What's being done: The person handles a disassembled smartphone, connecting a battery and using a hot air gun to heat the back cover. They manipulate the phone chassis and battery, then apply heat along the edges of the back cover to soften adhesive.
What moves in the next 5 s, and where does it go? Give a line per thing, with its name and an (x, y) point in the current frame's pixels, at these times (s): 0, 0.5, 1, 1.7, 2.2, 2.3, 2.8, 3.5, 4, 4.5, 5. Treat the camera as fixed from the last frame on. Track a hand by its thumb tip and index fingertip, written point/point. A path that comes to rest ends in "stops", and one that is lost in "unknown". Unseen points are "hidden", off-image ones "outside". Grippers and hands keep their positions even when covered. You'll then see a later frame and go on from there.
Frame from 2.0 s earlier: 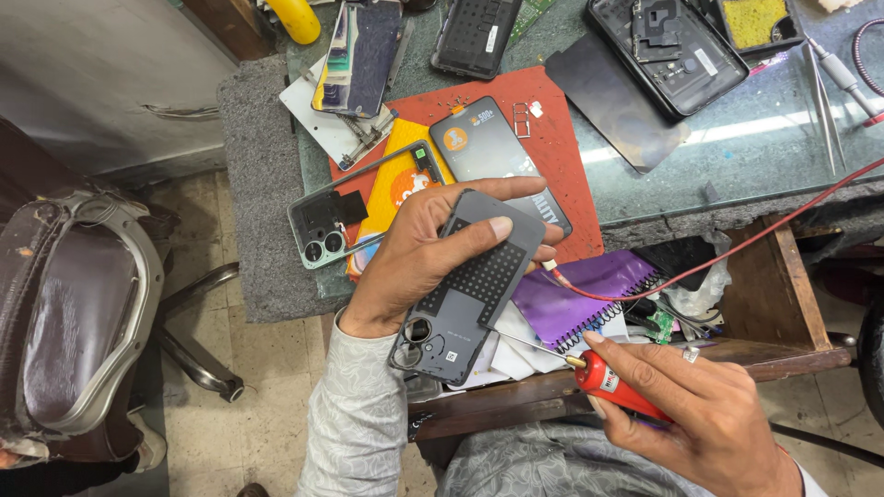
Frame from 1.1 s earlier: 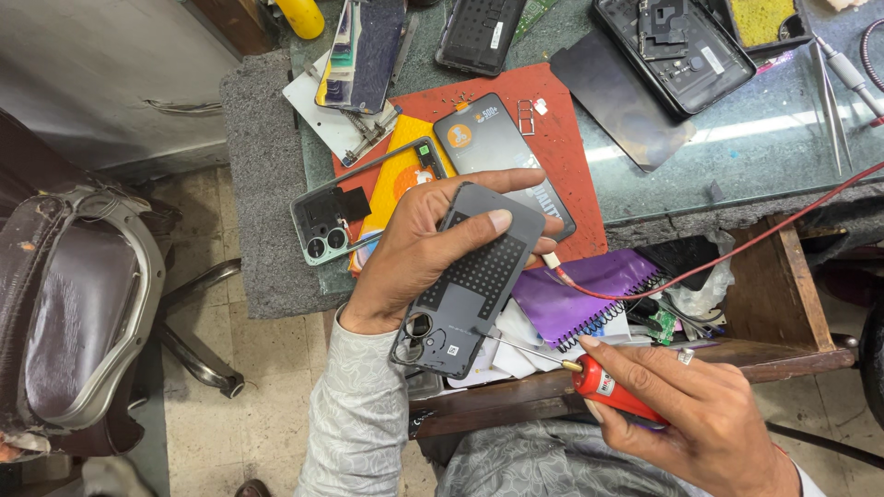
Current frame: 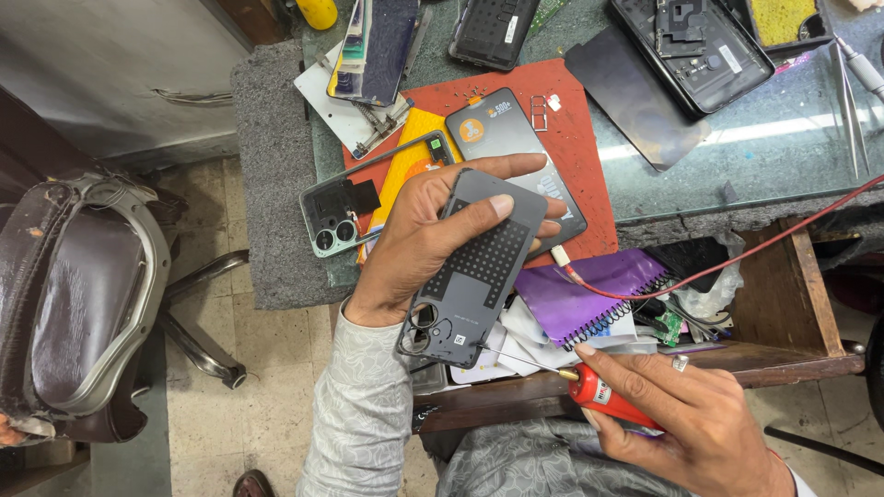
gray phone back cover: (472, 269) (458, 270) (495, 302) (444, 460) (257, 461) (259, 470) (301, 421) (473, 421) (433, 382) (506, 353) (491, 354)
red rotary glue remover tool: (619, 399) (597, 412) (657, 375) (548, 459) (569, 452) (580, 429) (581, 410) (588, 433) (662, 477) (696, 468) (679, 477)
left hand: (504, 202)/(533, 163) (484, 204)/(515, 167) (511, 235)/(522, 201) (400, 392)/(408, 387) (204, 430)/(230, 408) (170, 449)/(201, 430) (256, 416)/(209, 382) (452, 440)/(479, 365) (471, 427)/(488, 372) (537, 404)/(550, 369) (521, 403)/(534, 366)
right hand: (593, 414)/(585, 343) (575, 432)/(566, 364) (637, 394)/(637, 328) outside/(511, 410) (543, 479)/(530, 399) (556, 462)/(546, 386) (557, 435)/(547, 375) (541, 471)/(548, 394) (631, 477)/(629, 411) (661, 474)/(666, 412) (647, 482)/(646, 420)

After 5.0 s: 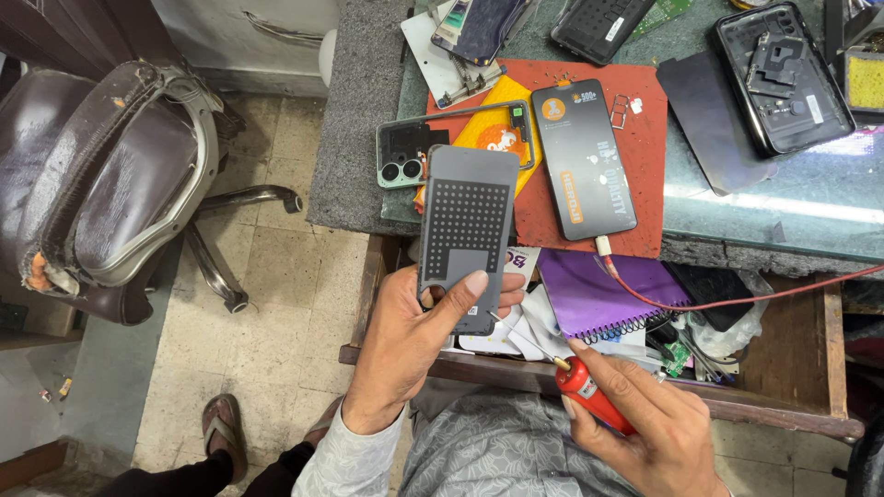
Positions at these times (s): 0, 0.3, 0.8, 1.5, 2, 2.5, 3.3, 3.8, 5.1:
gray phone back cover: (467, 239) (457, 235) (456, 234) (426, 218) (414, 220) (403, 226) (395, 232) (477, 251) (273, 208)
red rotary glue remover tool: (594, 396) (591, 398) (591, 401) (578, 393) (566, 391) (551, 400) (561, 393) (577, 378) (564, 383)
left hand: (479, 277)/(500, 265) (471, 270)/(493, 263) (472, 267)/(493, 258) (451, 243)/(482, 225) (441, 244)/(463, 210) (425, 247)/(451, 201) (421, 255)/(452, 205) (496, 296)/(488, 274) (307, 259)/(210, 219)
right hand: (567, 401)/(580, 341) (564, 405)/(576, 344) (566, 410)/(576, 349) (553, 396)/(567, 337) (543, 396)/(557, 336) (533, 404)/(545, 344) (539, 393)/(559, 334) (562, 384)/(572, 333) (539, 387)/(555, 332)

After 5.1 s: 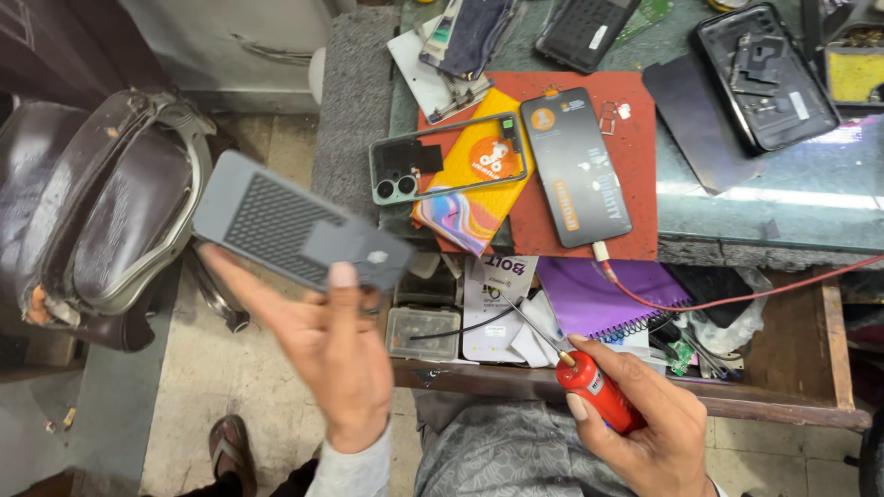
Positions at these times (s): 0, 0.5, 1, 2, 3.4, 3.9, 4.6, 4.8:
gray phone back cover: (301, 232) (398, 231) (396, 231) (395, 231) (392, 225) (396, 227) (384, 223) (384, 222)
red rotary glue remover tool: (598, 392) (593, 379) (586, 380) (576, 382) (567, 378) (569, 379) (556, 382) (553, 382)
left hand: (339, 281)/(239, 246) (428, 275)/(434, 249) (427, 274)/(430, 248) (425, 269)/(427, 243) (422, 265)/(426, 242) (427, 265)/(432, 247) (414, 262)/(418, 243) (414, 259)/(417, 240)
right hand: (572, 396)/(586, 340) (567, 380)/(588, 326) (562, 383)/(579, 328) (552, 388)/(568, 331) (544, 381)/(559, 326) (545, 382)/(561, 328) (535, 390)/(545, 331) (532, 393)/(543, 332)

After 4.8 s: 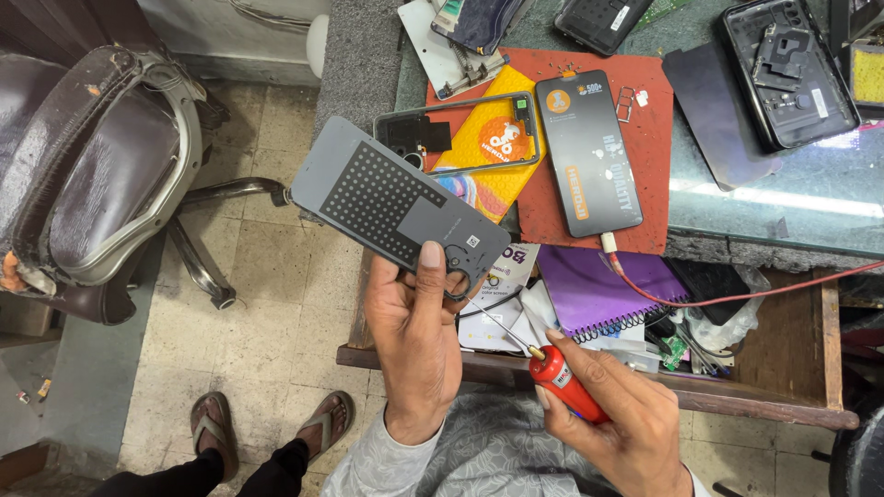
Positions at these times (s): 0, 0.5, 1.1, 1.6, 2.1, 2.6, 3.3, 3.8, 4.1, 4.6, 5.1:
gray phone back cover: (399, 208) (396, 209) (405, 214) (406, 215) (426, 214) (590, 325) (509, 313) (495, 313) (474, 320) (481, 311) (466, 367)
red rotary glue remover tool: (566, 384) (562, 385) (566, 387) (563, 385) (565, 385) (703, 369) (607, 374) (596, 383) (592, 379) (580, 380) (606, 348)
left hand: (430, 251)/(433, 230) (427, 251)/(431, 231) (440, 254)/(441, 228) (439, 256)/(441, 234) (454, 255)/(457, 227) (531, 344)/(534, 291) (514, 282)/(514, 255) (467, 272)/(468, 278) (461, 275)/(471, 279) (463, 276)/(463, 287) (474, 309)/(455, 335)
right hand: (543, 393)/(558, 331) (541, 392)/(555, 330) (542, 394)/(560, 332) (540, 391)/(555, 327) (546, 396)/(559, 338) (663, 368)/(709, 319) (591, 385)/(589, 339) (569, 405)/(580, 342) (562, 396)/(570, 339) (553, 400)/(564, 340) (570, 373)/(601, 313)

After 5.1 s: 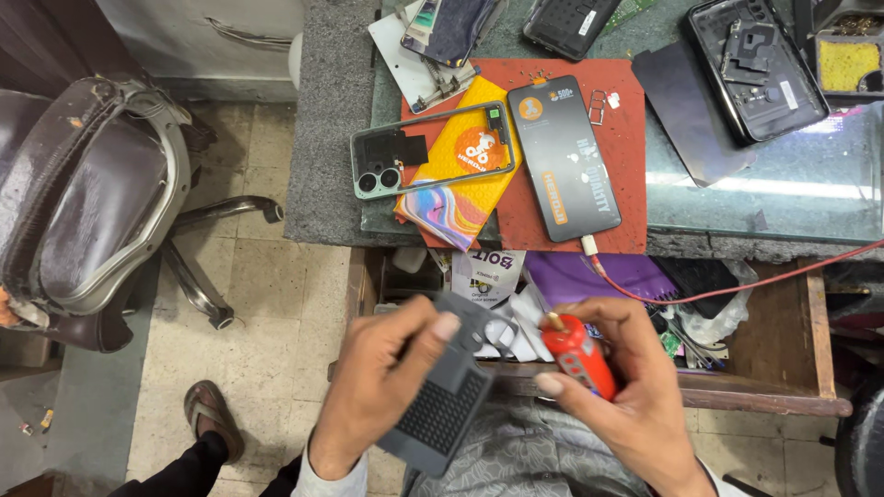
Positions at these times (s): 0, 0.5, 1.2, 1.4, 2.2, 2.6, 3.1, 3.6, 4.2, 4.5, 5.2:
gray phone back cover: (439, 384) (502, 333) (410, 290) (411, 290) (412, 282) (421, 280) stops
red rotary glue remover tool: (579, 356) (626, 332) (613, 388) (613, 387) (604, 388) (600, 387) (602, 386) (595, 382) (602, 377) (596, 381) (595, 382)
left hand: (444, 325)/(429, 351) (506, 367)/(512, 329) (439, 286)/(472, 272) (440, 285)/(475, 273) (439, 275)/(480, 264) (445, 273)/(489, 262) (444, 273)/(489, 256) (446, 271)/(491, 251) stops
right hand: (544, 383)/(572, 322) (587, 321)/(629, 275) (590, 392)/(605, 334) (588, 391)/(605, 331) (582, 393)/(595, 335) (579, 392)/(594, 333) (580, 390)/(593, 331) (574, 388)/(587, 329) (579, 380)/(595, 324) (574, 384)/(589, 327) (572, 385)/(587, 325)

